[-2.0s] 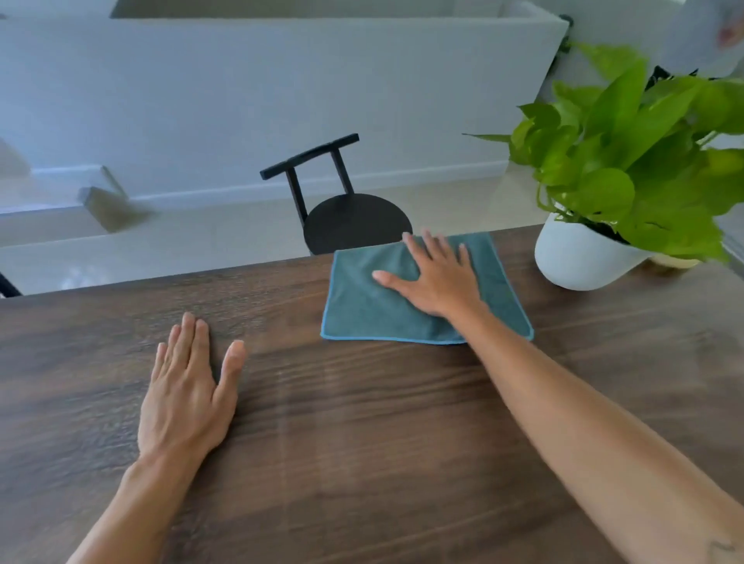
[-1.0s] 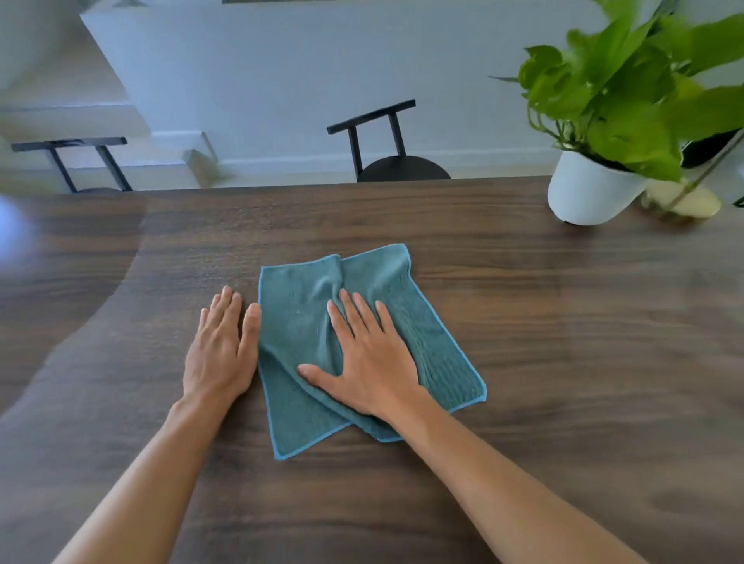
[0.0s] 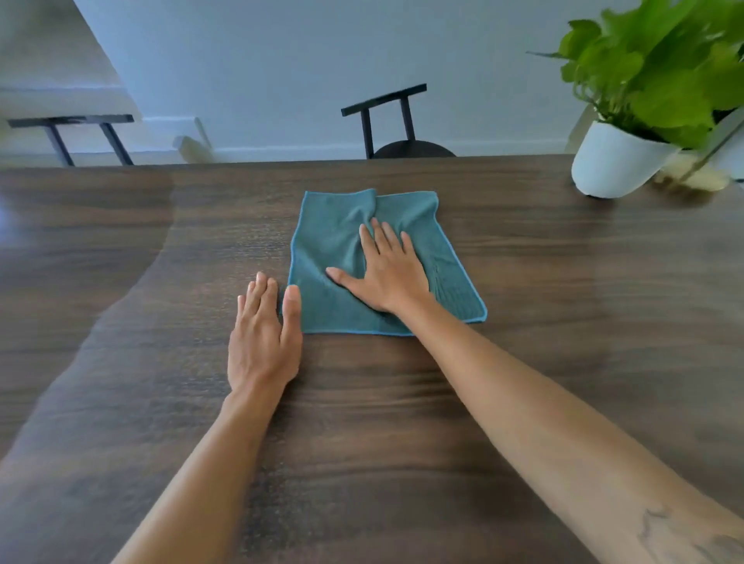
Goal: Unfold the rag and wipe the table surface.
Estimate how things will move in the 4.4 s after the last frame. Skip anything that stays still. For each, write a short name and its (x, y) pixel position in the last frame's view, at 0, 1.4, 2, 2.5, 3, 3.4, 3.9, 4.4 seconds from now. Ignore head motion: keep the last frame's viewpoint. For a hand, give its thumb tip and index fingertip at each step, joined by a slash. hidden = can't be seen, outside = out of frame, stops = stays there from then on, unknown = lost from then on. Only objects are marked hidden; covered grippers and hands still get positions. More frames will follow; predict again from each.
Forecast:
teal cleaning rag: (378, 264) (670, 404) outside (655, 285) (643, 272) (724, 271) outside outside
left hand: (290, 291)/(273, 283) (528, 290)/(486, 260) (627, 254)/(575, 229) (640, 252)/(574, 230) (637, 253)/(571, 233) (633, 253)/(573, 230) (733, 260)/(661, 233) outside/(676, 256)
right hand: (330, 268)/(367, 224) (667, 402)/(703, 344) outside (665, 276)/(664, 232) (645, 264)/(647, 222) (727, 246)/outside outside outside

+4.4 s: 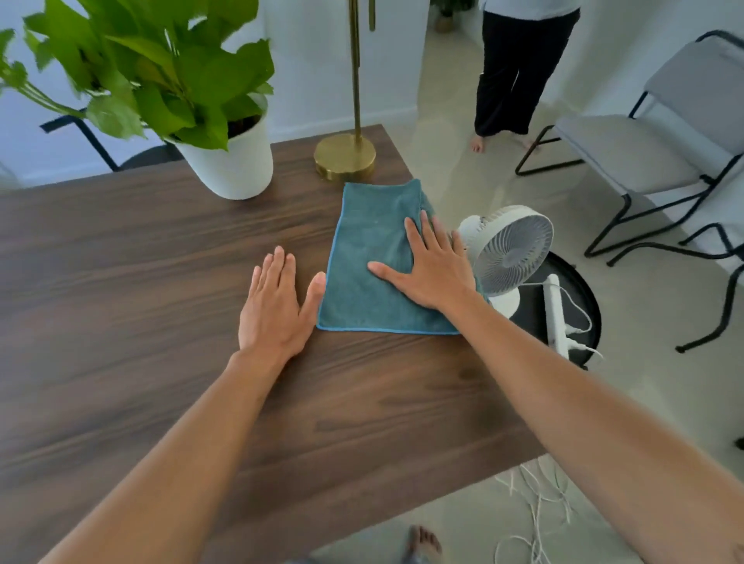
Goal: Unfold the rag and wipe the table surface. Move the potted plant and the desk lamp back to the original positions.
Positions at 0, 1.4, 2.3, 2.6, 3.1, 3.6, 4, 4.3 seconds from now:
teal cleaning rag: (401, 258) (382, 368) (399, 372) (398, 355) stops
leafy green plant in white pot: (192, 93) (192, 93) (192, 93) (192, 93) (192, 93) (187, 88) (139, 82) outside
left hand: (318, 275)/(285, 255) (307, 323)/(298, 284) (344, 339)/(306, 301) (323, 317)/(292, 289) (219, 187)/(165, 166) (215, 171)/(197, 145) (173, 177)/(146, 143) (70, 212)/(22, 168)
right hand: (373, 262)/(411, 216) (402, 324)/(418, 278) (425, 326)/(432, 287) (396, 272)/(409, 258) (246, 186)/(281, 152) (230, 162)/(251, 127) (196, 165)/(211, 121) (104, 195)/(108, 140)

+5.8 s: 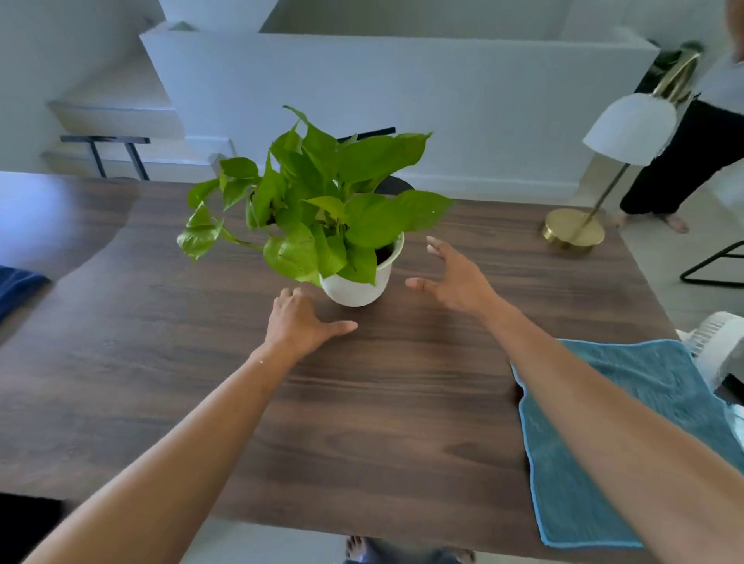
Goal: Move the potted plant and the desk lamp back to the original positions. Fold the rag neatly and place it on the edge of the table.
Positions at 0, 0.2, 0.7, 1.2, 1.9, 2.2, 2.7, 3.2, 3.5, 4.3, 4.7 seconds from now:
teal cleaning rag: (634, 430) (634, 430) (634, 430) (634, 430) (634, 430) (634, 430) (634, 430) (634, 430) (634, 430) (609, 435) (612, 436)
brass desk lamp with white shade: (622, 157) (622, 157) (622, 157) (622, 157) (605, 156) (575, 165) (516, 208) (513, 211) (520, 216) stops
left hand: (356, 327)/(318, 308) (407, 331)/(359, 310) (571, 284)/(511, 238) (606, 251)/(550, 205) (586, 260)/(531, 205) (567, 274)/(506, 214) (520, 313)/(463, 260) (512, 317)/(450, 257) (512, 314)/(466, 270) (529, 352)/(521, 336) (529, 339)/(536, 328)
right hand: (404, 282)/(428, 237) (456, 275)/(483, 239) (608, 225)/(635, 213) (614, 184)/(627, 176) (605, 177)/(601, 188) (577, 184)/(574, 194) (524, 227)/(521, 230) (520, 228)/(516, 230) (538, 253)/(535, 251) (681, 368)/(675, 343) (693, 370)/(682, 358)

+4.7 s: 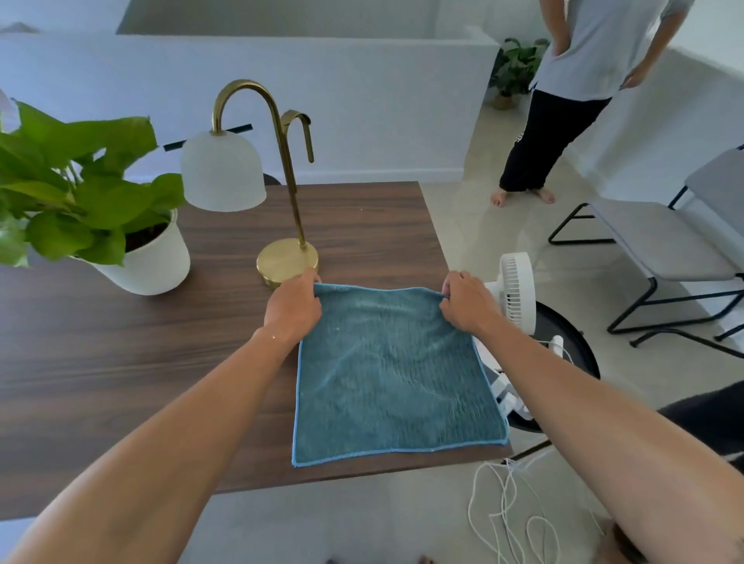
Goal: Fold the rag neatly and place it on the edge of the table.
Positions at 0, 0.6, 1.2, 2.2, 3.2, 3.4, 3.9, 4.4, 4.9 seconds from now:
teal cleaning rag: (389, 370) (388, 363) (393, 383) (390, 395) (381, 395) (384, 394) (369, 397) (348, 403) (356, 398)
left hand: (311, 298)/(318, 288) (305, 288)/(312, 285) (286, 353)/(292, 341) (308, 463)/(304, 460) (494, 432)/(495, 422) (493, 414)/(489, 390) (358, 430)/(358, 431) (294, 447)/(291, 445) (332, 395)/(320, 361)
right hand: (453, 304)/(446, 295) (447, 282)/(448, 286) (473, 319)/(471, 317) (488, 427)/(487, 426) (470, 355)/(480, 352) (468, 341)/(472, 336) (359, 342)/(364, 341) (293, 364)/(301, 360) (362, 386)/(370, 350)

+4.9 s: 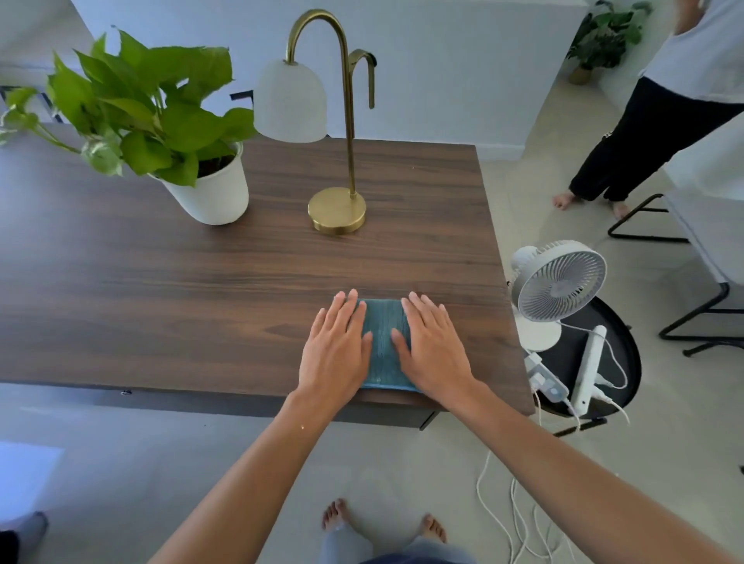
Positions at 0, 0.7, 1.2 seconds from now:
teal cleaning rag: (386, 344) (411, 345) (452, 346)
left hand: (367, 330)/(358, 300) (393, 338)/(375, 297) (436, 339)/(418, 297)
right hand: (395, 328)/(406, 298) (417, 336)/(431, 299) (460, 338)/(474, 300)

